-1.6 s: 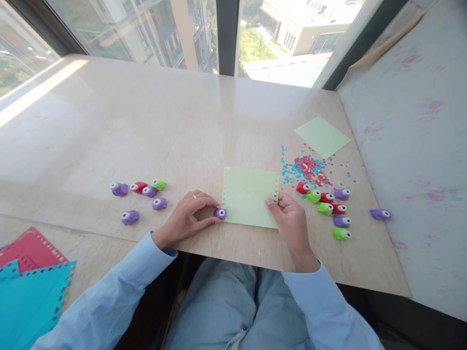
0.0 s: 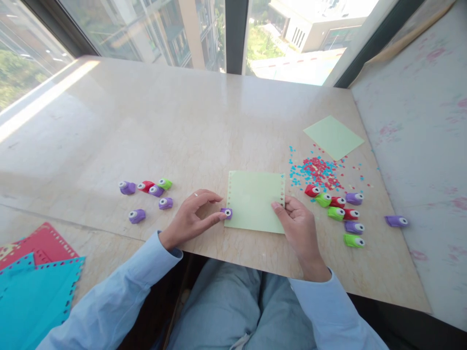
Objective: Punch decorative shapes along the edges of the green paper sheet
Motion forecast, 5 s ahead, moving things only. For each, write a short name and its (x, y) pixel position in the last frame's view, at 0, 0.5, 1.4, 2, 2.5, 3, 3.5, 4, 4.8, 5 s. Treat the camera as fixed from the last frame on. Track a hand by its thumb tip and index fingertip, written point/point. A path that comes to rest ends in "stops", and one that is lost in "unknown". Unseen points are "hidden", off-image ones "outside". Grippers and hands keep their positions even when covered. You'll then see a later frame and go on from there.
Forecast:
light green paper sheet with punched edges: (256, 201) (255, 202) (254, 201) (255, 201) (256, 203) (254, 204) (262, 203) (283, 193) (296, 196) (308, 194)
purple craft punch: (226, 213) (225, 214) (226, 214) (226, 214) (226, 213) (226, 211) (227, 211) (214, 202) (191, 200) (182, 197)
left hand: (224, 215)/(222, 202) (225, 209)/(208, 215) (234, 215)/(212, 214) (230, 222)/(220, 211) (226, 218)/(223, 210) (230, 220)/(221, 207) (233, 212)/(220, 205) (219, 211)/(217, 202) (196, 206)/(192, 201) (187, 203)/(184, 196)
right hand: (273, 203)/(271, 199) (272, 203)/(270, 200) (273, 204)/(269, 203) (275, 205)/(273, 209) (275, 205)/(272, 208) (276, 207)/(275, 210) (286, 207)/(287, 214) (304, 205)/(304, 212) (317, 212)/(313, 208) (329, 215)/(327, 212)

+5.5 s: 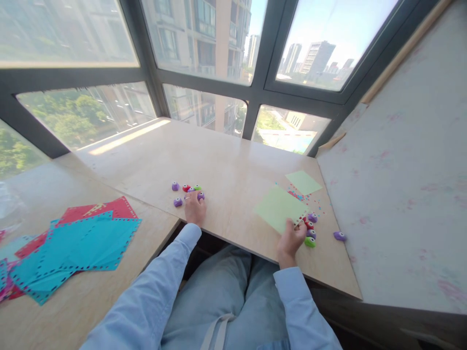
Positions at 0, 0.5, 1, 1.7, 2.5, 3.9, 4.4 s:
light green paper sheet with punched edges: (281, 210) (257, 216) (254, 220) (262, 231) (265, 231) (259, 229) (256, 229)
green craft punch: (309, 242) (309, 242) (309, 242) (309, 242) (310, 239) (296, 244) (302, 245)
left hand: (200, 199)/(202, 193) (208, 213)/(212, 211) (236, 228)/(239, 224) (245, 235)/(248, 230) (248, 247)/(251, 225) (258, 248)/(253, 221) (268, 261)/(271, 241)
right hand: (289, 219)/(292, 220) (269, 218)/(268, 220) (271, 223)/(273, 217) (309, 247)/(313, 242) (306, 246)/(313, 240) (291, 242)/(297, 241) (299, 245)/(301, 243)

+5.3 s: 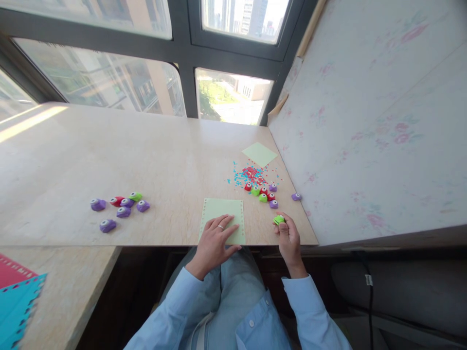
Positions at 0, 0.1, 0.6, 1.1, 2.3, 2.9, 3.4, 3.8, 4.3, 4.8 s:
light green paper sheet with punched edges: (223, 220) (222, 220) (223, 220) (223, 220) (223, 219) (223, 216) (223, 217) (221, 221) (221, 212) (220, 207)
green craft punch: (278, 220) (276, 220) (274, 223) (272, 223) (258, 228) (249, 224) (249, 223) (251, 216) (248, 218) (248, 219)
left hand: (239, 246)/(239, 227) (239, 247)/(239, 228) (239, 246)/(239, 229) (240, 246)/(239, 229) (239, 242)/(238, 228) (243, 240)/(240, 222) (243, 241)/(240, 224) (236, 245)/(237, 231) (233, 221)/(237, 220) (237, 221)/(241, 219)
right hand: (281, 222)/(276, 213) (279, 222)/(275, 213) (275, 225)/(271, 217) (275, 225)/(269, 216) (258, 229)/(256, 223) (250, 225)/(247, 218) (251, 225)/(246, 217) (252, 220)/(250, 209) (250, 221)/(247, 212) (250, 221)/(247, 213)

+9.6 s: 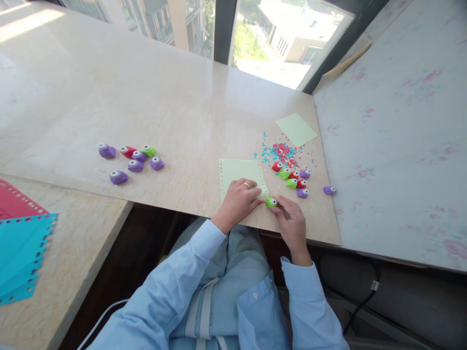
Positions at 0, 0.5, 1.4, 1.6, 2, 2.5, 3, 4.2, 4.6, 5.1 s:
left hand: (264, 201)/(259, 197) (264, 203)/(259, 198) (257, 211)/(268, 201) (260, 209)/(268, 200) (261, 205)/(267, 196) (261, 205)/(267, 196) (260, 203)/(267, 192) (259, 199)/(266, 189) stops

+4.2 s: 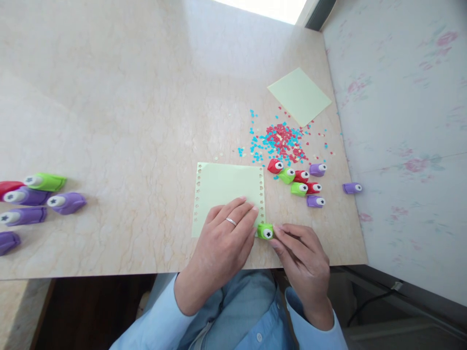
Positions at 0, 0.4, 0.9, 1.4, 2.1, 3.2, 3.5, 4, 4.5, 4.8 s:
light green paper sheet with punched edges: (230, 199) (230, 200) (230, 200) (229, 200) (228, 209) (228, 203) (228, 202) (229, 204) stops
left hand: (253, 229)/(261, 212) (253, 230)/(263, 213) (253, 229)/(262, 213) (253, 229)/(262, 214) (205, 225)/(212, 215) (202, 216)/(205, 204) (202, 215)/(204, 204) (204, 216)/(205, 204) (204, 216)/(206, 206) (207, 218)/(207, 201)
right hand: (275, 239)/(271, 230) (274, 238)/(270, 228) (276, 239)/(270, 230) (275, 238)/(272, 228) (292, 237)/(291, 224) (269, 225)/(275, 226) (270, 223)/(274, 226) stops

